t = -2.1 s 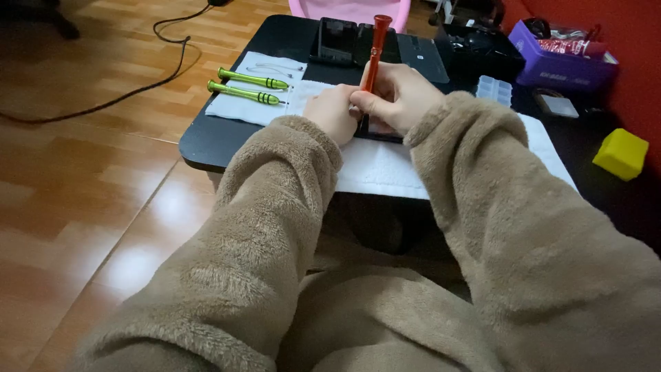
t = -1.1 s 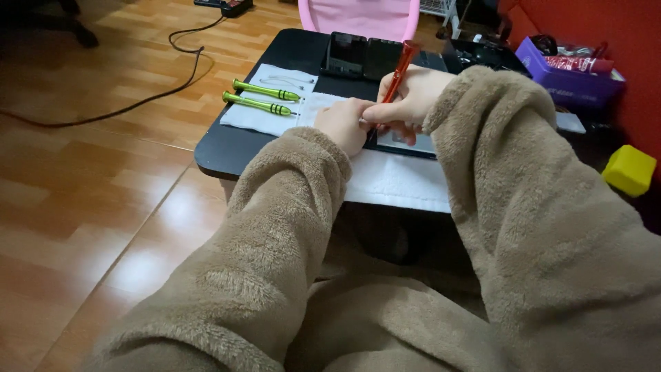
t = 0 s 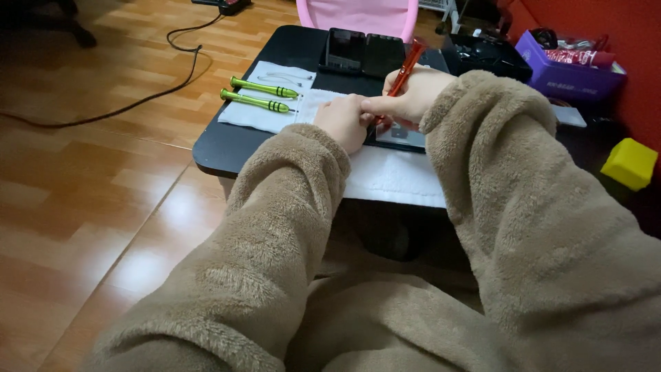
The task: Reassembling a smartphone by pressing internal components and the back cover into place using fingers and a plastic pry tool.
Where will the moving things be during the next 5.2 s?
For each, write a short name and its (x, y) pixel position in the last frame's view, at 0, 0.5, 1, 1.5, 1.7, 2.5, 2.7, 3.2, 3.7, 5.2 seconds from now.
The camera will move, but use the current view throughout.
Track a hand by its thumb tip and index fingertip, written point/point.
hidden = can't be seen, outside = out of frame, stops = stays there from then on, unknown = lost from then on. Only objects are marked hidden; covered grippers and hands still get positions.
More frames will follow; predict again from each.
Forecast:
right hand: (359, 104)/(394, 116) (370, 122)/(381, 115) (371, 117)/(377, 117) (363, 102)/(379, 110) (363, 114)/(395, 121) (382, 124)/(378, 120) (378, 125)/(369, 119) (352, 105)/(365, 120) (372, 128)/(380, 114) (389, 121)/(379, 123)

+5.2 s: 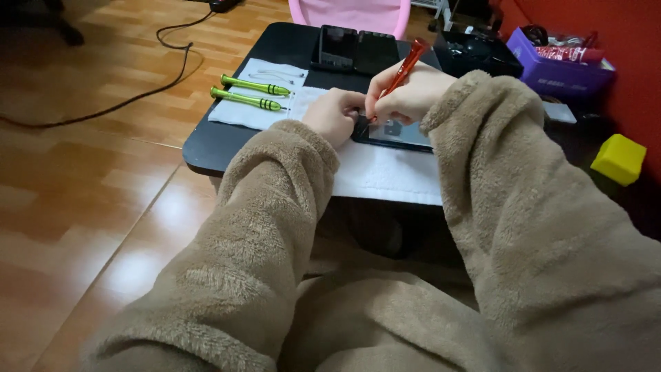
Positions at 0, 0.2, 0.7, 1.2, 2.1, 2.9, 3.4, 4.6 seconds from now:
red precision screwdriver: (399, 79) (399, 78) (398, 80) (398, 84) (401, 90) (402, 85) (497, 64) (478, 99)
clear plastic screw organizer box: hidden hidden hidden hidden hidden hidden (490, 103) (461, 95)
left hand: (350, 114)/(378, 116) (349, 116)/(374, 120) (341, 119)/(360, 132) (341, 120)/(358, 135) (346, 121)/(359, 135) (363, 142)/(354, 139) (364, 140)/(360, 144) (364, 142)/(363, 137)
right hand: (381, 118)/(372, 120) (364, 107)/(368, 114) (360, 109)/(384, 109) (385, 120)/(376, 126) (374, 125)/(375, 117) (388, 122)/(385, 127) (466, 79)/(457, 74) (472, 108)/(467, 98)

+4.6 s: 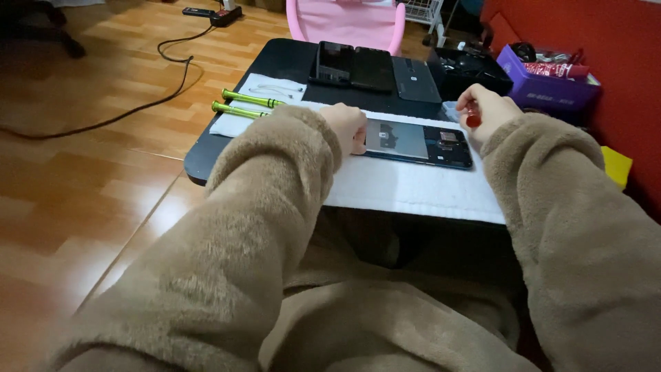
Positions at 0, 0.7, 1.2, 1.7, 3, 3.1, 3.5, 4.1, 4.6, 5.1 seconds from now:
red precision screwdriver: (472, 113) (431, 110) (407, 109) (406, 113) (417, 103) (425, 101) (420, 87) (420, 89) (427, 87) (414, 58)
clear plastic screw organizer box: (455, 110) (423, 107) (402, 106) (399, 107) (402, 105) (404, 104) (397, 107) (405, 109) (402, 105) (398, 109)
left hand: (362, 154)/(361, 149) (360, 147)/(353, 142) (362, 140)/(355, 138) (349, 147)/(356, 127) (373, 108)/(375, 104) (373, 110)/(375, 106) (385, 106)/(382, 95) (385, 101)/(389, 100) (378, 90)/(385, 87) (348, 117)/(355, 110)
right hand: (467, 122)/(461, 111) (426, 121)/(422, 107) (403, 116)/(400, 105) (401, 115)/(398, 102) (417, 108)/(404, 101) (410, 102)/(408, 99) (401, 97)/(403, 86) (396, 94)/(405, 87) (398, 95)/(407, 83) (396, 64)/(392, 66)

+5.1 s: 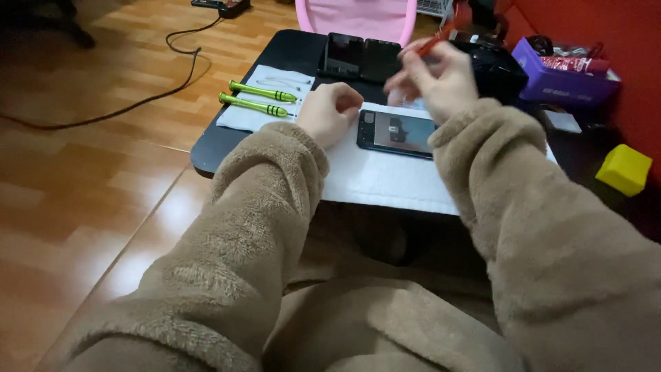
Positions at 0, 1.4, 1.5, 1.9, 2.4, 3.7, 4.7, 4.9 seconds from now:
red precision screwdriver: (426, 49) (381, 75) (383, 75) (379, 73) (385, 78) (380, 91) (383, 88) (388, 90)
left hand: (356, 110)/(363, 102) (366, 117)/(370, 111) (363, 117)/(371, 110) (363, 117)/(366, 114) (359, 124)/(368, 127) (357, 127)/(367, 132) (358, 126)/(365, 136) (359, 126)/(363, 138)
right hand: (407, 54)/(403, 56) (364, 114)/(367, 120) (349, 87)/(366, 120) (352, 101)/(385, 118) (352, 100)/(361, 119) (352, 105)/(368, 114) (360, 91)/(361, 115) (363, 103)/(375, 113)

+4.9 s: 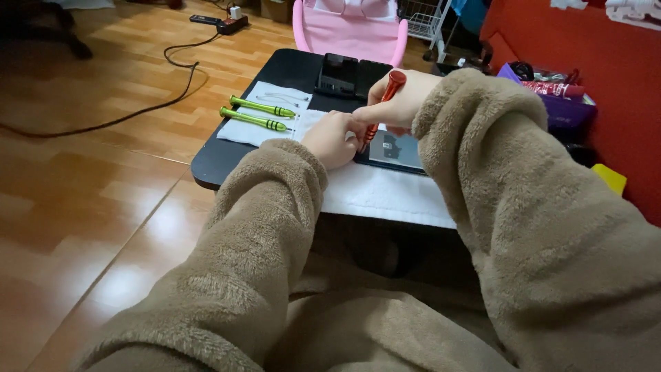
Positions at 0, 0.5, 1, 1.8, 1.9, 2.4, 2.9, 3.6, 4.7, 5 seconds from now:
red precision screwdriver: (382, 107) (379, 107) (379, 107) (380, 108) (380, 109) (383, 110) (381, 113) (422, 99) (460, 113) (460, 115)
left hand: (354, 141)/(358, 152) (352, 138)/(359, 149) (353, 140)/(358, 148) (354, 140)/(359, 151) (355, 139)/(359, 149) (353, 140)/(359, 150) (353, 141)/(358, 152) (366, 150)/(363, 151) (387, 116)/(397, 113) (391, 115)/(400, 117)
right hand: (359, 119)/(370, 128) (368, 139)/(367, 133) (350, 108)/(361, 122) (371, 134)/(366, 138) (362, 131)/(363, 140) (363, 133)/(381, 138) (376, 137)/(363, 138) (398, 118)/(391, 119) (443, 100)/(439, 104) (444, 102)/(439, 106)

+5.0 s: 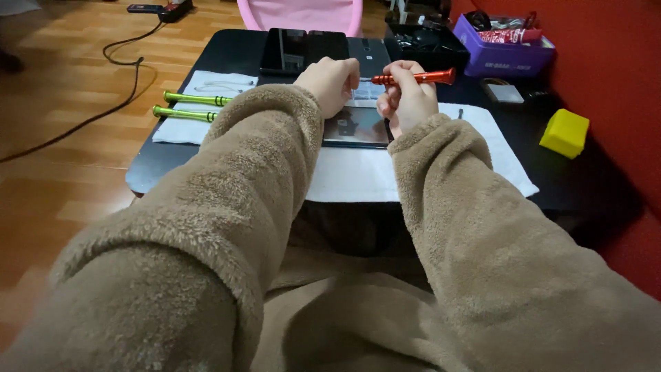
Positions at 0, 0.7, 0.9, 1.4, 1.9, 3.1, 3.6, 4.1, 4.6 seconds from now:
red precision screwdriver: (411, 79) (412, 77) (413, 76) (411, 73) (381, 66) (314, 60) (322, 65) stops
left hand: (343, 88)/(353, 90) (343, 87)/(356, 82) (341, 90)/(350, 85) (334, 88)/(344, 86) (303, 107)/(319, 94) (307, 106)/(315, 94) (304, 107)/(317, 101) (307, 110)/(318, 111) (299, 113)/(313, 122)
right hand: (393, 66)/(388, 72) (396, 65)/(389, 72) (397, 62)/(391, 73) (407, 55)/(387, 76) (350, 65)/(357, 81) (285, 83)/(310, 91) (284, 74)/(307, 107) (308, 112)/(313, 105) (296, 81)/(304, 112)

